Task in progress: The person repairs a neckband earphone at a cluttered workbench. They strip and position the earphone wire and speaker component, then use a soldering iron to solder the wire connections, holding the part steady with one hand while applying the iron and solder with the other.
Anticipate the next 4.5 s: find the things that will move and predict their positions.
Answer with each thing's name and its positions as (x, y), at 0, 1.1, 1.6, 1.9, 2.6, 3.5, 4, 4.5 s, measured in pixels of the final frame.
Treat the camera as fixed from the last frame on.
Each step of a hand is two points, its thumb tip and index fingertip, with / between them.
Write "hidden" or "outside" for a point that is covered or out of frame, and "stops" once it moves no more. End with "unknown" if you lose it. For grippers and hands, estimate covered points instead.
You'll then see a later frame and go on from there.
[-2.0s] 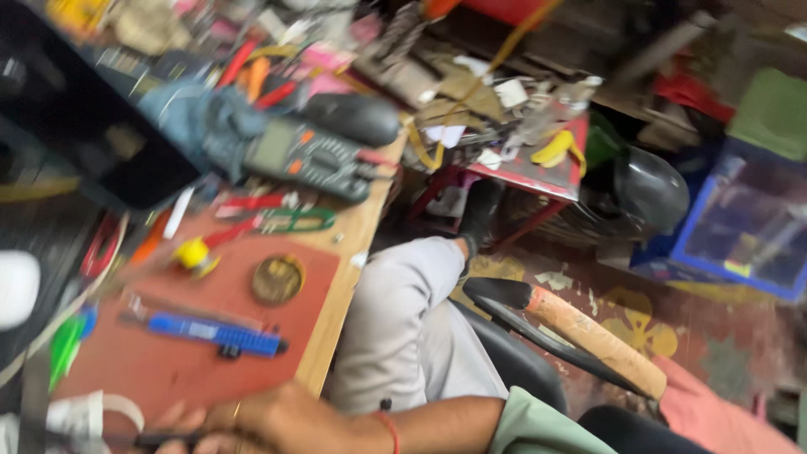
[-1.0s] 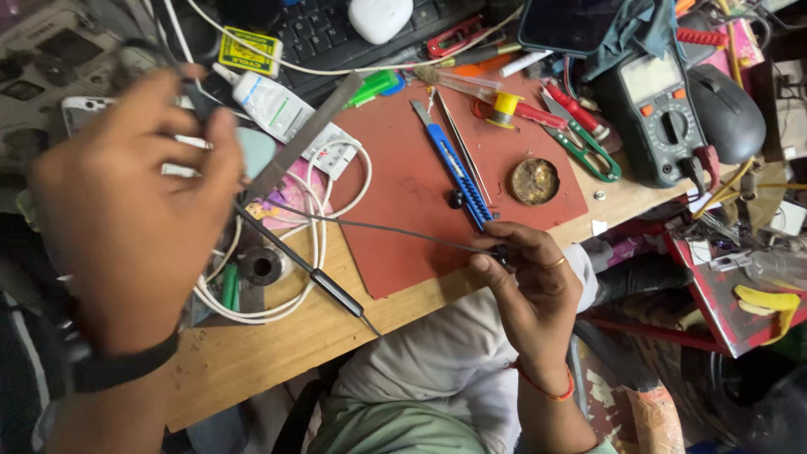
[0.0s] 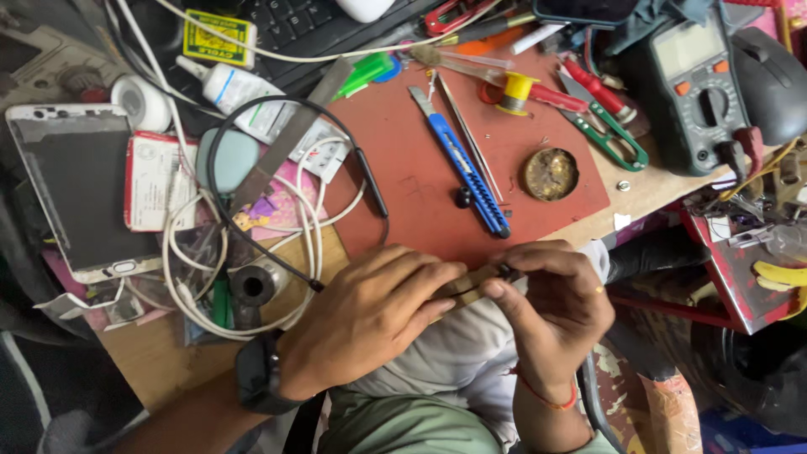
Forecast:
left hand: (455, 310)/(463, 261) (436, 300)/(447, 274) (433, 296)/(441, 280) (440, 299)/(449, 278) (441, 306)/(450, 285) (442, 313)/(448, 284) (443, 313)/(445, 289) (437, 310)/(446, 285)
right hand: (488, 281)/(515, 262) (462, 284)/(475, 275) (544, 248)/(560, 235) (547, 209)/(566, 165) (544, 208)/(556, 173) (474, 304)/(486, 286) (457, 298)/(472, 289) (481, 294)/(485, 288)

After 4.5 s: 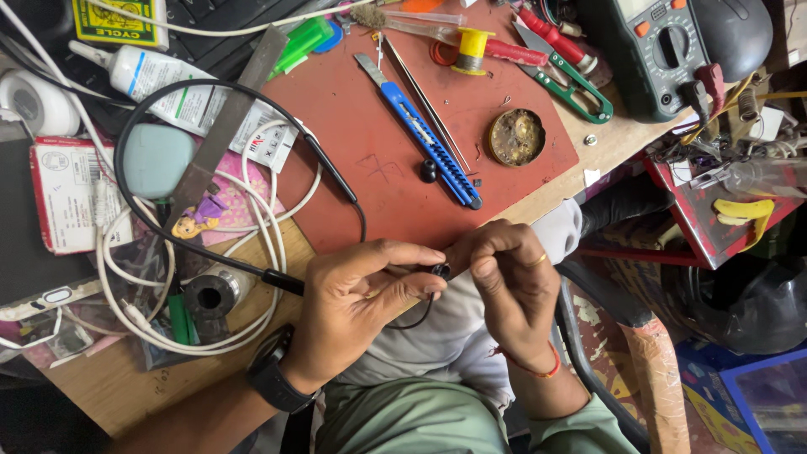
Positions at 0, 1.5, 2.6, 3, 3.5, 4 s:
orange and yellow soldering iron: hidden hidden (802, 212) (688, 236) (600, 168) (637, 254)
round flux tin: (516, 136) (516, 136) (516, 136) (516, 136) (506, 146) (465, 163)
right hand: (472, 261)/(475, 255) (647, 162)/(693, 155) (793, 222)/(797, 214) (679, 255)/(719, 221) (561, 184)/(571, 169) (626, 285)/(668, 231)

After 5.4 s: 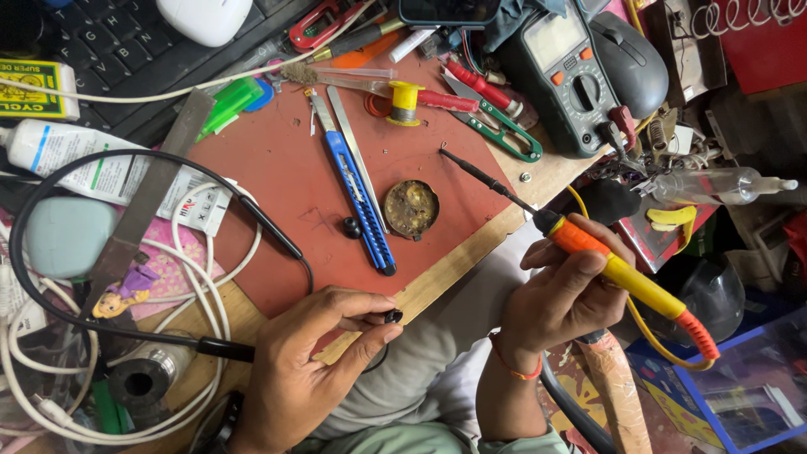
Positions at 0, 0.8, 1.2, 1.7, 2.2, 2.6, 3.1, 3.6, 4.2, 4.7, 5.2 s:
black neckband earphone: (272, 230) (269, 233) (269, 234) (261, 242) (257, 239) (257, 234) (256, 228) stops
orange and yellow soldering iron: (580, 243) (608, 231) (585, 260) (581, 279) (546, 312) (540, 309) stops
left hand: (390, 329)/(381, 301) (385, 333)/(382, 304) (377, 323)/(379, 288) (379, 329)/(381, 295) (373, 328)/(378, 302) (369, 320)/(373, 302) (377, 326)/(372, 305) stops
right hand: (602, 256)/(578, 226) (645, 249)/(593, 228) (619, 254)/(582, 272) (612, 269)/(578, 281) (584, 311)/(543, 313) (579, 309)/(538, 308) (580, 308)/(539, 318) (581, 304)/(542, 311) stops

